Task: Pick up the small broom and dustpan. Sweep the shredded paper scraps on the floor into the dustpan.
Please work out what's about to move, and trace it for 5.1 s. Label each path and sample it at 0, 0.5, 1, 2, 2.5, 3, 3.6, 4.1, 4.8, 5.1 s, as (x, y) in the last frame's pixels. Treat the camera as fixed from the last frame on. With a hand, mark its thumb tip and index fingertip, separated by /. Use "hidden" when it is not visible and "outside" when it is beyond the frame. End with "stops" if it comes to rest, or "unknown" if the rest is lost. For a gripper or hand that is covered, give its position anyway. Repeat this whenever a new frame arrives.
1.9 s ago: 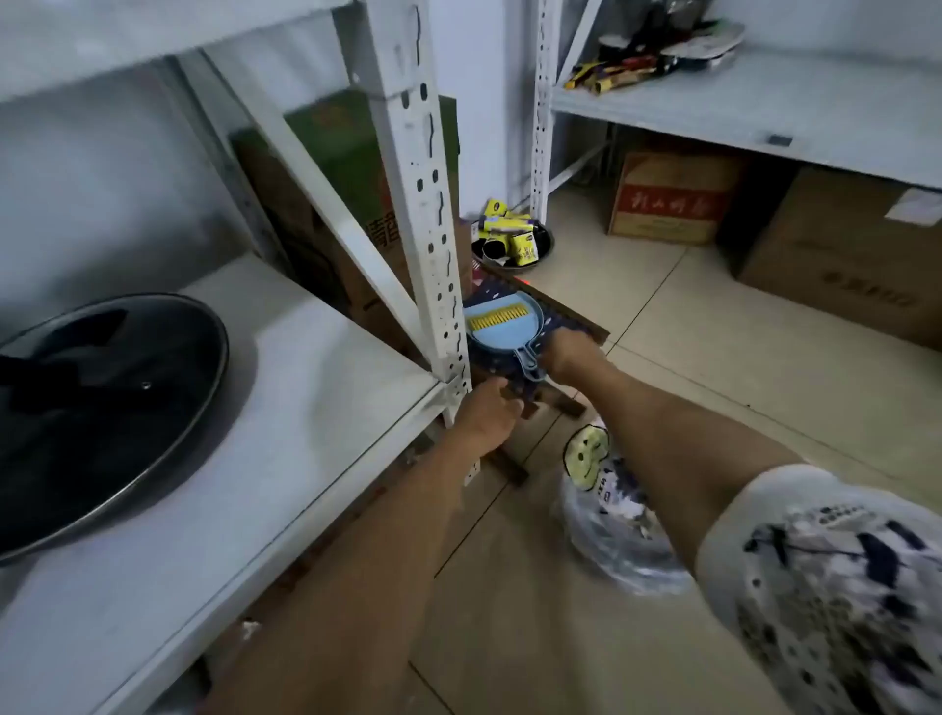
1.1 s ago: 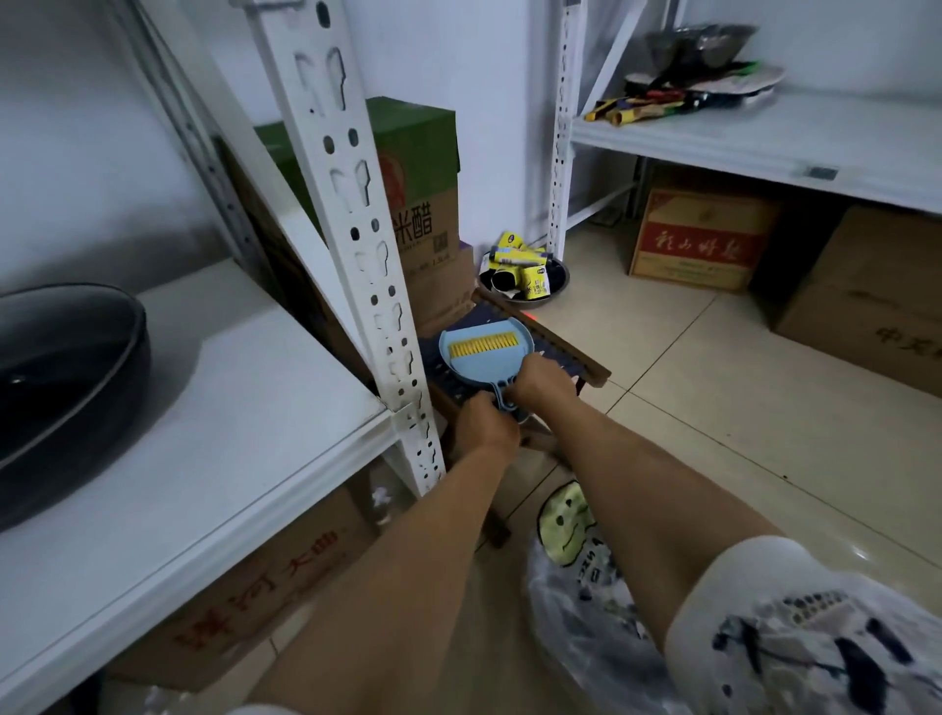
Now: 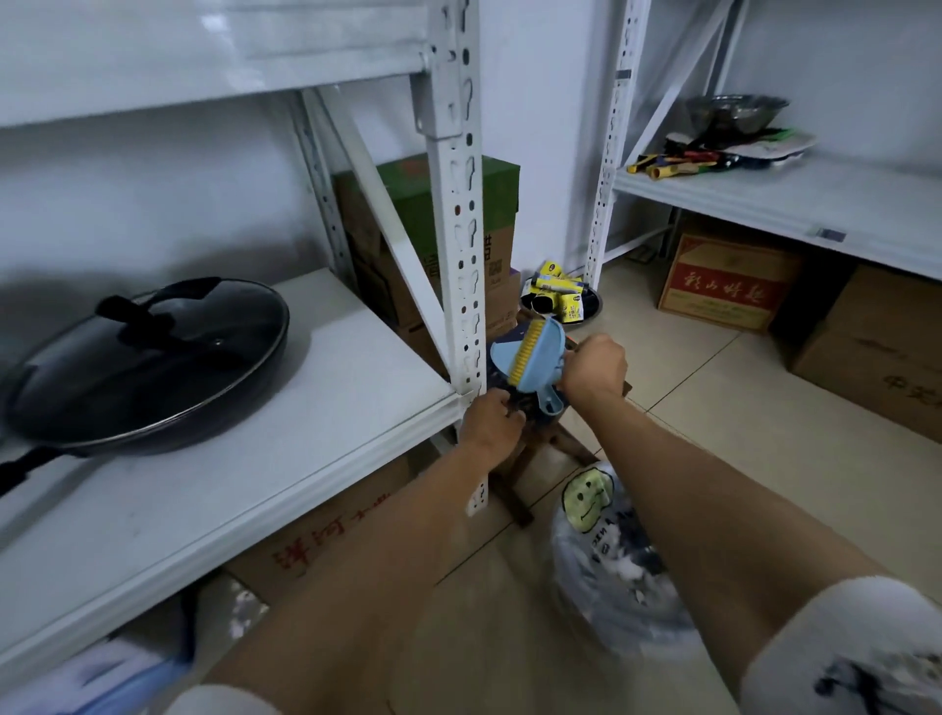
small blue hand broom with yellow bristles: (539, 355) (432, 525) (211, 697) hidden hidden (189, 707) (179, 657) (194, 663) (225, 663) (240, 675)
left hand: (522, 411)/(511, 401) (355, 550)/(351, 534) outside/(3, 665) (34, 641)/(57, 595) unknown
right hand: (575, 356)/(579, 360) (467, 479)/(479, 475) (243, 632)/(251, 635) (153, 617)/(168, 574) unknown

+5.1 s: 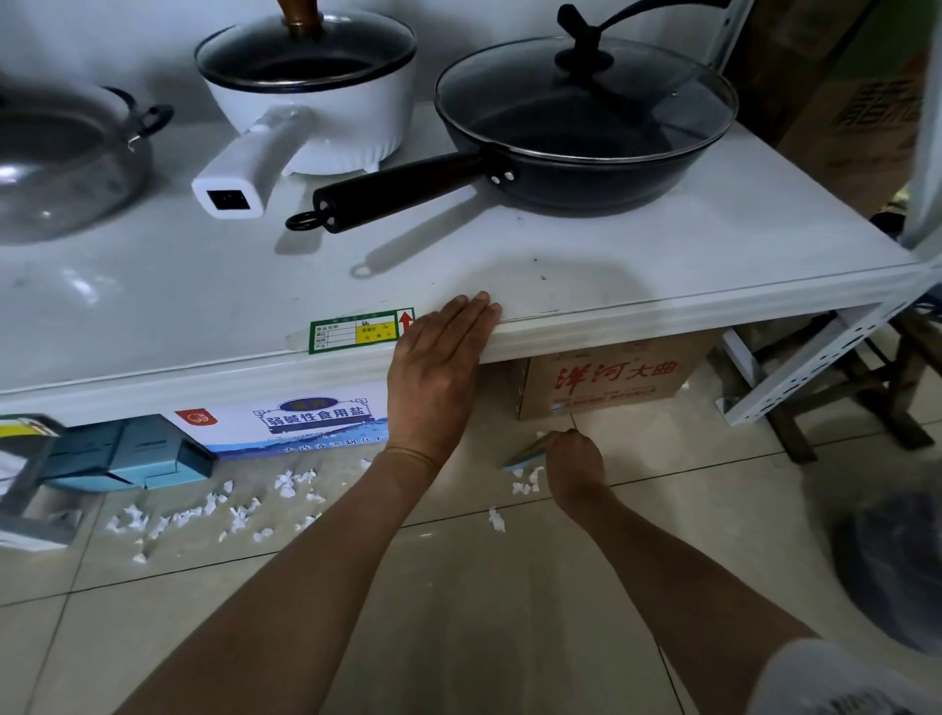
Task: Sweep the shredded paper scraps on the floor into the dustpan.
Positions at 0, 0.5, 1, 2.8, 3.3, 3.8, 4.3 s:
small blue hand broom with yellow bristles: (527, 457) (511, 466) (478, 500) (179, 522) (291, 510) (280, 490) (349, 502)
white shredded paper scraps: (228, 510) (228, 510) (228, 510) (382, 475) (367, 507) (344, 514) (374, 530)
left hand: (458, 341)/(487, 303) (448, 354)/(482, 309) (387, 378)/(405, 323) (18, 391)/(26, 357) (27, 391)/(37, 356) (27, 390)/(37, 356) (17, 393)/(34, 355)
right hand: (557, 447)/(550, 436) (557, 454)/(550, 438) (508, 474)/(497, 462) (212, 505)/(221, 503) (319, 504)/(326, 496) (304, 486)/(319, 479) (370, 508)/(382, 503)

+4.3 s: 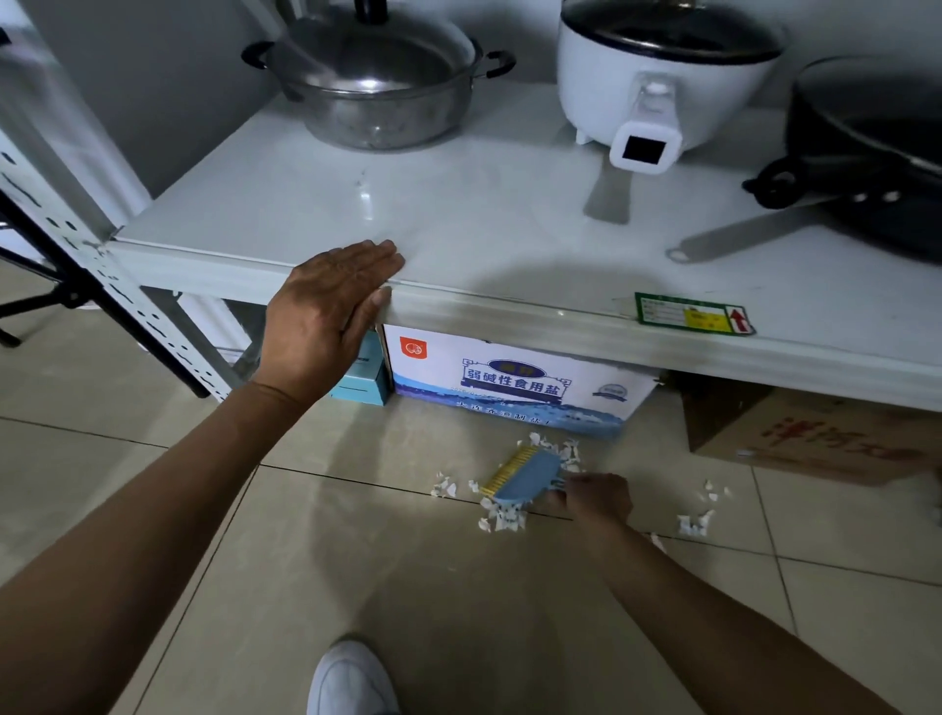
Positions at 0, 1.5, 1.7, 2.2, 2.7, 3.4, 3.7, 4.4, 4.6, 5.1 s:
small blue hand broom with yellow bristles: (525, 475) (536, 462) (566, 467) (619, 493) (677, 526) (615, 533) (699, 547) (691, 586) (756, 586) (723, 523)
white shredded paper scraps: (509, 509) (567, 528) (571, 527) (596, 543) (601, 547) (628, 559) (688, 578) (717, 530) (721, 520) (735, 597)
left hand: (379, 281)/(394, 251) (546, 308)/(559, 286) (548, 307)/(558, 286) (551, 307)/(561, 286) (654, 331)/(669, 305) (672, 334)/(690, 306) (682, 330)/(693, 306) stops
right hand: (548, 489)/(556, 488) (571, 462)/(571, 454) (602, 466)/(614, 470) (646, 503)/(650, 496) (700, 544)/(703, 544) (668, 522)/(664, 512) (756, 551)/(748, 541) (747, 578)/(724, 564) (815, 585)/(792, 571) (774, 528)/(760, 517)

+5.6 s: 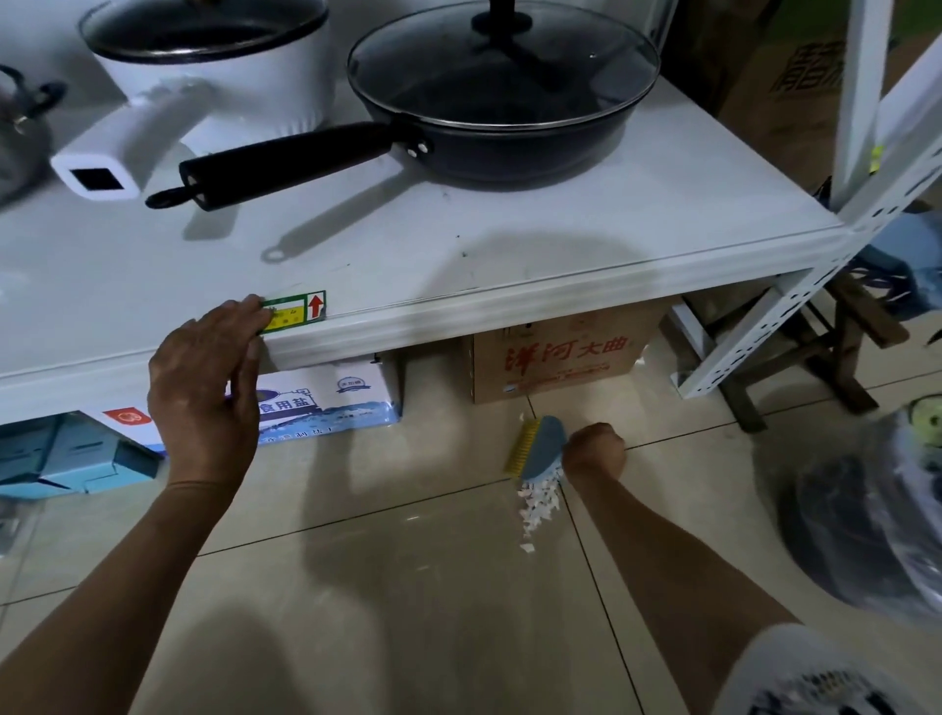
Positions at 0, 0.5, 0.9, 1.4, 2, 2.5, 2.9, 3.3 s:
small blue hand broom with yellow bristles: (539, 447) (524, 507) (561, 503) (564, 445) (602, 457) (624, 436) (656, 417) (675, 380)
white shredded paper scraps: (539, 498) (556, 466) (560, 455) (582, 488) (584, 502) (583, 494) stops
left hand: (248, 338)/(263, 311) (309, 330)/(322, 300) (540, 292)/(544, 255) (550, 282)/(555, 258) (546, 283)/(556, 257) (546, 288)/(555, 261) (559, 288)/(565, 259) (680, 396)/(689, 343)
right hand: (574, 443)/(576, 441) (572, 493)/(550, 488) (596, 480)/(578, 477) (608, 437)/(590, 431) (639, 465)/(635, 464) (670, 437)/(654, 425) (693, 402)/(688, 402) (699, 356)/(691, 365)

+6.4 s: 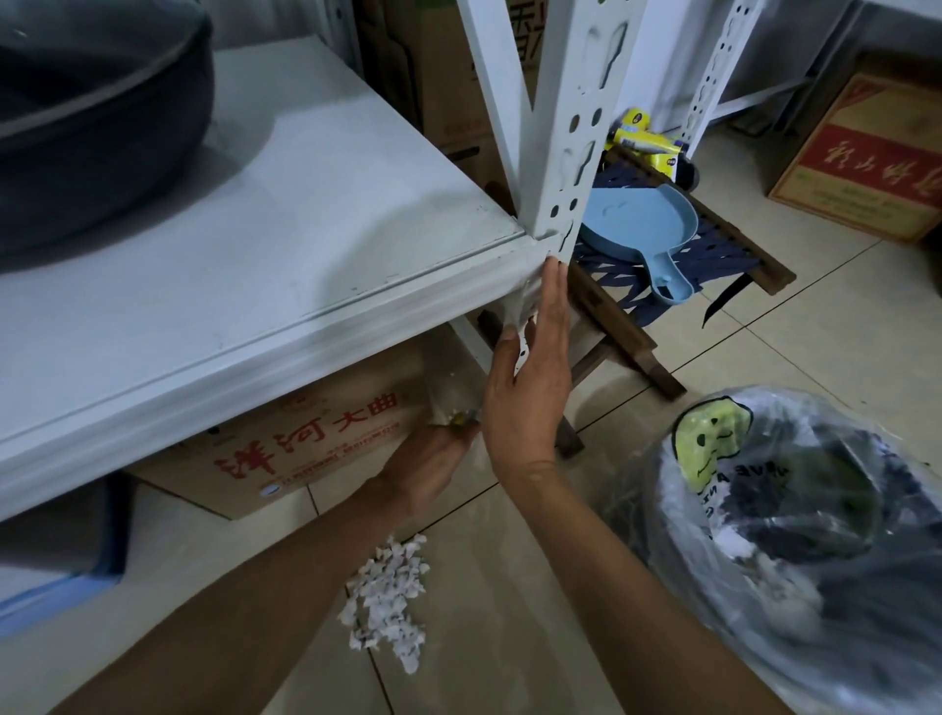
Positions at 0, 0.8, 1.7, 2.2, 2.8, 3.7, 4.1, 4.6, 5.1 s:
small blue hand broom with yellow bristles: (461, 422) hidden (469, 437) (453, 476) (462, 454) (474, 425) (444, 504) (431, 475) (363, 556)
white shredded paper scraps: (387, 597) (387, 597) (387, 597) (387, 597) (387, 597) (387, 597) (387, 597) (396, 594) (373, 632)
left hand: (463, 440)/(466, 435) (465, 380)/(462, 373) (452, 402)/(454, 391) (431, 481)/(431, 441) (488, 334)/(470, 320) (488, 358)/(478, 378) (435, 468)/(432, 424) (406, 462)/(408, 441) (355, 564)/(351, 549)
right hand: (517, 334)/(558, 267) (517, 329)/(562, 265) (522, 334)/(561, 266) (516, 331)/(560, 266) (518, 332)/(559, 265) (519, 337)/(558, 265) (520, 332)/(558, 266) (512, 336)/(557, 269) (386, 570)/(365, 515)

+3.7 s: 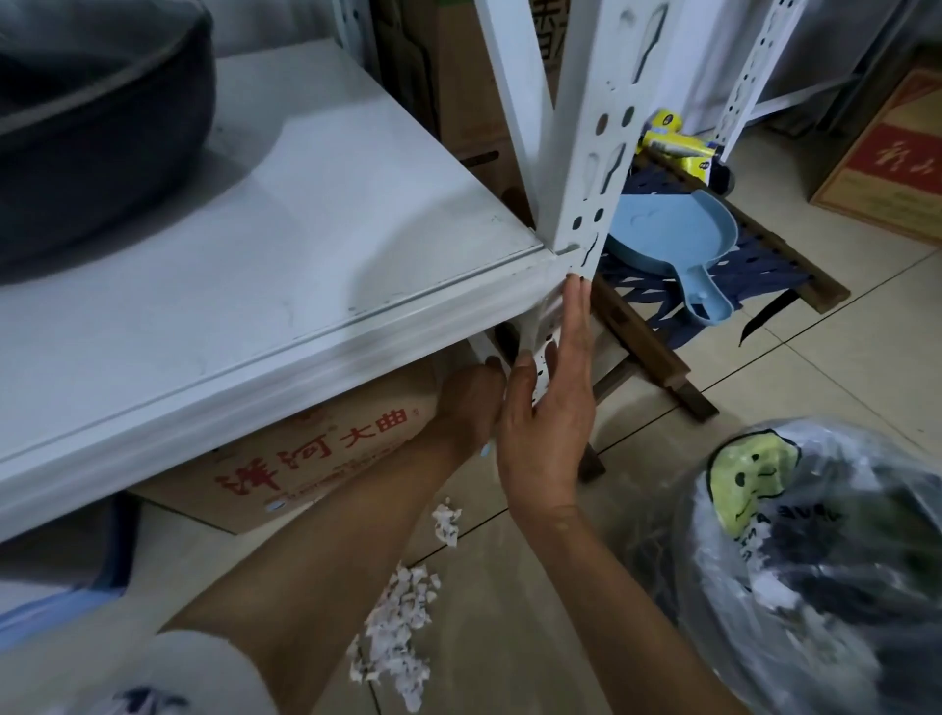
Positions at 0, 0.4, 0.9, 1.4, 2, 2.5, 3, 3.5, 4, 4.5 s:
small blue hand broom with yellow bristles: (487, 447) (453, 531) (439, 501) (363, 588) (343, 606) (337, 650) (285, 673) outside (358, 679) (335, 673)
white shredded paper scraps: (396, 629) (396, 629) (390, 634) (372, 672) outside outside outside outside outside outside
left hand: (504, 376)/(492, 396) (444, 492)/(442, 444) (413, 486)/(415, 463) (355, 596)/(352, 579) (301, 694)/(291, 628) outside/(302, 670) outside/(258, 691) outside/(283, 714) outside/(261, 676) (298, 664)/(309, 665)
right hand: (535, 359)/(580, 282) (536, 354)/(581, 283) (527, 358)/(579, 287) (387, 605)/(367, 544) (346, 626)/(346, 629) (340, 686)/(338, 655) (318, 698)/(273, 659) outside/(342, 688) (397, 654)/(386, 615) (379, 647)/(377, 627)

